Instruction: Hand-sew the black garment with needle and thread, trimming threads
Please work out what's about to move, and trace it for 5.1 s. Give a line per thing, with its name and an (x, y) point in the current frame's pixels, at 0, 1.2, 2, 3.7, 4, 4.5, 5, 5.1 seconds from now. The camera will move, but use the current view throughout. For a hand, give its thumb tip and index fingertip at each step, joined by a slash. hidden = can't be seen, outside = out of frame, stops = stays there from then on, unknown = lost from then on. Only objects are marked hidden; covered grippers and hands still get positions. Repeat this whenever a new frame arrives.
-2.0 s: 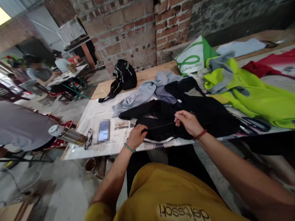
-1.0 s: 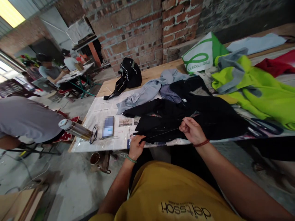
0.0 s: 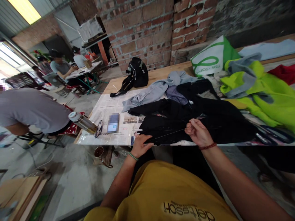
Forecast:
black garment with white stripes: (190, 118) (192, 118) (190, 119) (188, 118) (187, 116) (187, 113) stops
needle with white thread: (187, 126) (182, 136) (190, 151) (191, 130) (192, 125) (185, 123) (178, 121) (178, 121)
left hand: (152, 142)/(152, 137) (147, 134)/(148, 129) (149, 144)/(154, 143) (146, 132)/(141, 122) (140, 129)/(138, 121) (138, 118)/(138, 114) (148, 123)/(149, 121) (148, 122)/(148, 122)
right hand: (191, 121)/(191, 121) (182, 135)/(181, 135) (197, 149)/(193, 147) (193, 132)/(191, 131) (195, 130)/(190, 125) (160, 136)/(159, 132) (177, 124)/(179, 128) (178, 124)/(178, 128)

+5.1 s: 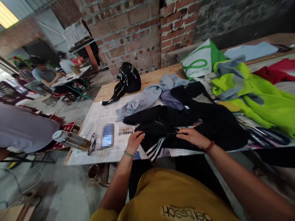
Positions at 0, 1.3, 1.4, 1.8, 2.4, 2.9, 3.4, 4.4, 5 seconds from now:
needle with white thread: (177, 131) (181, 131) hidden hidden hidden (194, 136) (195, 135) (196, 135) (199, 140)
left hand: (145, 134)/(145, 133) (136, 142)/(136, 138) (136, 141)/(136, 137) (138, 135)/(134, 130) (160, 147)/(158, 145) (155, 156)/(158, 155) (157, 162)/(159, 158) (168, 159)/(166, 157) (160, 143)/(153, 130)
right hand: (176, 135)/(177, 138) (180, 142)/(177, 137) (180, 146)/(176, 137) (180, 151)/(176, 139) (181, 151)/(177, 140) (191, 139)/(187, 135) (193, 138)/(190, 133) (193, 138)/(191, 133) (203, 136)/(200, 131)

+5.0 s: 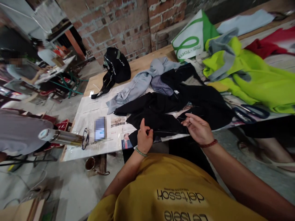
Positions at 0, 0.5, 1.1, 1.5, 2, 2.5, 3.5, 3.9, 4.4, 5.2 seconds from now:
black garment with white stripes: (175, 109) (175, 108) (170, 110) (167, 110) (167, 110) (169, 111) (169, 111) (165, 110) (169, 109) (175, 111)
needle with white thread: (183, 123) (197, 120) (207, 111) (217, 116) (224, 119) (234, 105) (207, 119) stops
left hand: (150, 130)/(143, 118) (144, 129)/(138, 120) (142, 129)/(138, 121) (139, 128)/(133, 121) (139, 128)/(134, 122) (140, 128)/(135, 122) (140, 128)/(136, 122) (140, 128)/(136, 122) (140, 129)/(136, 123) (142, 129)/(139, 123)
right hand: (190, 119)/(188, 114) (211, 116)/(211, 112) (216, 111)/(210, 108) (225, 111)/(218, 110) (231, 117)/(226, 118) (239, 100)/(235, 102) unknown

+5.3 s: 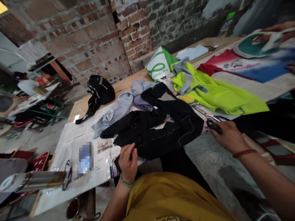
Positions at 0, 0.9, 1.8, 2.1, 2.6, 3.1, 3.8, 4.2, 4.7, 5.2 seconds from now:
blue-handled scissors: (210, 122) (223, 138) (195, 154) (195, 153) (196, 154) (195, 154) (187, 150) (184, 145) (180, 142) (214, 133)
needle with white thread: (187, 128) (173, 123) (172, 123) (173, 125) (172, 125) (168, 123) (167, 123) (168, 123) (167, 123) (162, 123)
left hand: (135, 150)/(134, 144) (170, 125)/(173, 127) (169, 126)/(172, 127) (170, 128)/(175, 126) (170, 128)/(173, 128) (165, 125)/(168, 125) (165, 124)/(167, 124) (165, 126)/(167, 126) (165, 126)/(167, 126) (161, 124)/(162, 124)
right hand: (211, 128)/(212, 123) (223, 142)/(219, 135) (200, 151)/(190, 153) (199, 152)/(192, 155) (199, 152)/(190, 154) (199, 154)/(189, 154) (194, 149)/(181, 151) (189, 144)/(179, 147) (183, 142)/(175, 143) (210, 133)/(215, 128)

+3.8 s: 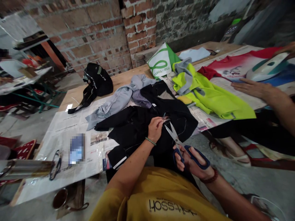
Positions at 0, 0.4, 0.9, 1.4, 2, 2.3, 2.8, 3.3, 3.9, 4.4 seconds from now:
blue-handled scissors: (182, 147) (179, 142) (176, 139) (207, 133) (203, 117) (201, 116) (203, 117) stops
needle with white thread: (165, 120) (165, 120) (164, 120) (160, 119) (166, 145) (145, 161) hidden hidden hidden hidden
left hand: (162, 121)/(164, 121) (163, 123)/(165, 123) (162, 123)/(164, 123) (158, 121)/(160, 121) (163, 146)/(167, 147) (141, 160)/(145, 162) (133, 170)/(138, 168) (155, 136)/(161, 134) (163, 138)/(164, 138) (170, 135)/(167, 133)
right hand: (189, 146)/(175, 148) (184, 142)/(174, 144) (178, 139)/(170, 140) (204, 133)/(209, 129) (202, 119)/(207, 116) (199, 112)/(202, 110) (165, 126)/(164, 123) (171, 131)/(170, 121) (174, 130)/(172, 129) (174, 129)/(172, 129)

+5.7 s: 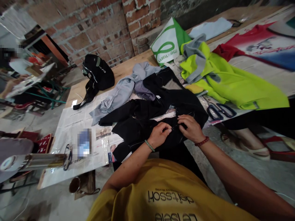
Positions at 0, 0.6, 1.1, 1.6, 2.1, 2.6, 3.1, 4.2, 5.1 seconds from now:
left hand: (170, 129)/(171, 130) (153, 120)/(152, 118) (169, 124)/(171, 124) (171, 127)/(171, 129) (169, 124)/(168, 123) (170, 124)/(170, 126) (145, 129)/(146, 128) (152, 140)/(153, 140) (150, 140)/(154, 136)

